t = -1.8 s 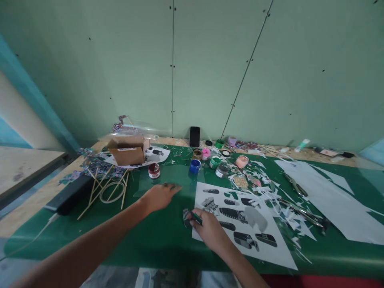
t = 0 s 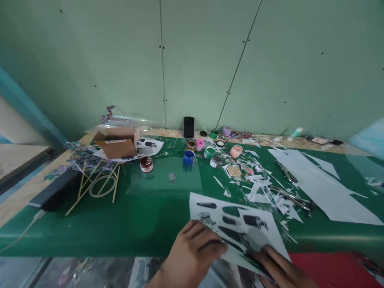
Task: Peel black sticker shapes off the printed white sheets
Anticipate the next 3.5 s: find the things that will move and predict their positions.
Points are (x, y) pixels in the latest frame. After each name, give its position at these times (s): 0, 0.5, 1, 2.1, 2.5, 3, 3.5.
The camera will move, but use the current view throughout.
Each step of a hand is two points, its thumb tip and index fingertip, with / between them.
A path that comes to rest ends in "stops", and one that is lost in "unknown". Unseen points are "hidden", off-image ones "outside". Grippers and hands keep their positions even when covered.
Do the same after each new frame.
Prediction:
white sheet printed with black shapes: (236, 234) (200, 231) (189, 222) (166, 234) (166, 232) (166, 248) (166, 248)
green craft knife: (251, 258) hidden hidden (195, 214) (204, 215) (200, 211) (187, 220)
left hand: (219, 248)/(226, 250) (171, 254)/(184, 258) (174, 229)/(180, 221) (181, 234)/(188, 221) (184, 232)/(182, 209) (162, 207)/(164, 213) (159, 209)/(161, 217)

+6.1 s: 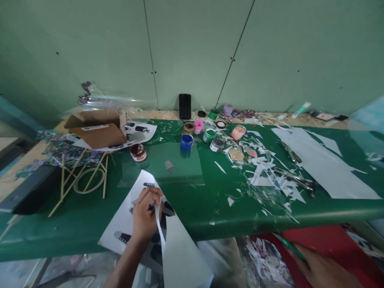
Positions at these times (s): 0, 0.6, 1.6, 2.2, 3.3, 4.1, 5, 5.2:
white sheet printed with black shapes: (161, 240) (152, 244) stops
green craft knife: (290, 247) (208, 207) (235, 212) (232, 216) (234, 210) (218, 208) (229, 203) (228, 202)
left hand: (159, 198)/(157, 208) (154, 199)/(147, 209) stops
right hand: (285, 248)/(272, 238) (220, 207)/(203, 191) (236, 211)/(234, 214) (230, 213)/(227, 218) (229, 209)/(230, 216) (215, 212)/(212, 205) (228, 201)/(225, 200) (227, 201)/(223, 200)

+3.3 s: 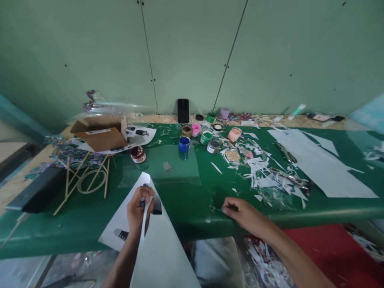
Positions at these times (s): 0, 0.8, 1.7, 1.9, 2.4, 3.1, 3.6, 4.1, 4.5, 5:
green craft knife: (229, 208) (214, 207) (225, 202) (225, 201) (219, 199) (223, 199) (225, 217) (226, 226) (221, 224) (208, 233)
right hand: (223, 208)/(226, 214) (211, 211)/(209, 204) (223, 201)/(221, 199) (223, 200)/(220, 199) (221, 200)/(220, 200) (223, 199)/(219, 196) (227, 216)/(221, 212) (226, 227)/(221, 219) (222, 224)/(217, 216) (210, 232)/(202, 227)

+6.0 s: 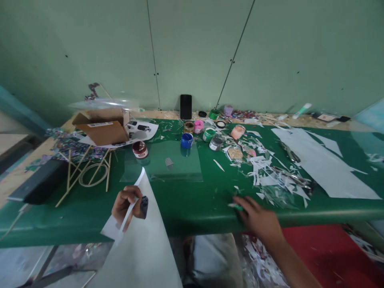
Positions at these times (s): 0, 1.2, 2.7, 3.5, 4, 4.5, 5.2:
white sheet printed with black shapes: (141, 238) (142, 237) (142, 239) (142, 238) (140, 238) (138, 238) (134, 243)
green craft knife: (238, 206) (226, 217) (213, 208) (237, 200) (224, 199) (209, 178) (212, 180)
right hand: (243, 201)/(238, 195) (228, 221)/(226, 225) (222, 208)/(218, 208) (230, 200)/(229, 201) (227, 197)/(228, 200) (208, 176)/(210, 176) (207, 180)/(208, 181)

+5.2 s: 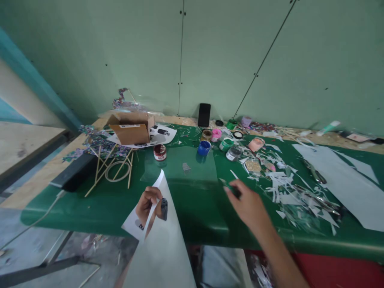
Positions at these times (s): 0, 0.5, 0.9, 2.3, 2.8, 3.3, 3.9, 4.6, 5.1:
white sheet printed with black shapes: (159, 238) (163, 230) (163, 231) hidden hidden (152, 250) (153, 243) (151, 240) (153, 238)
green craft knife: (231, 189) (299, 220) (248, 212) (194, 241) (221, 256) (301, 253) (300, 253) (295, 249) (275, 240)
right hand: (226, 188)/(226, 189) (288, 214)/(292, 215) (245, 210)/(246, 211) (201, 241)/(190, 229) (222, 251)/(217, 249) (303, 254)/(295, 244) (298, 252)/(290, 244) (288, 244)/(287, 236) (272, 238)/(267, 224)

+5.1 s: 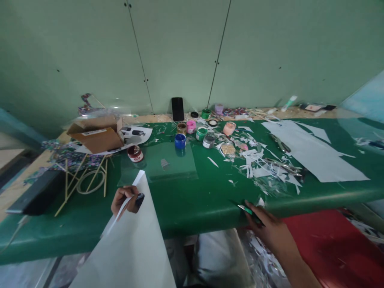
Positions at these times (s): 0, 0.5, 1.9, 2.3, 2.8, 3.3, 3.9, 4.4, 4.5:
green craft knife: (251, 214) (251, 213) (248, 222) (247, 218) (247, 218) (247, 218) (257, 207) (228, 206) (229, 207)
right hand: (248, 213)/(243, 202) (249, 215)/(246, 205) (247, 223)/(243, 228) (247, 219)/(245, 225) (246, 221)/(242, 225) (245, 220)/(244, 229) (256, 210)/(252, 213) (228, 207)/(225, 207) (228, 209)/(226, 209)

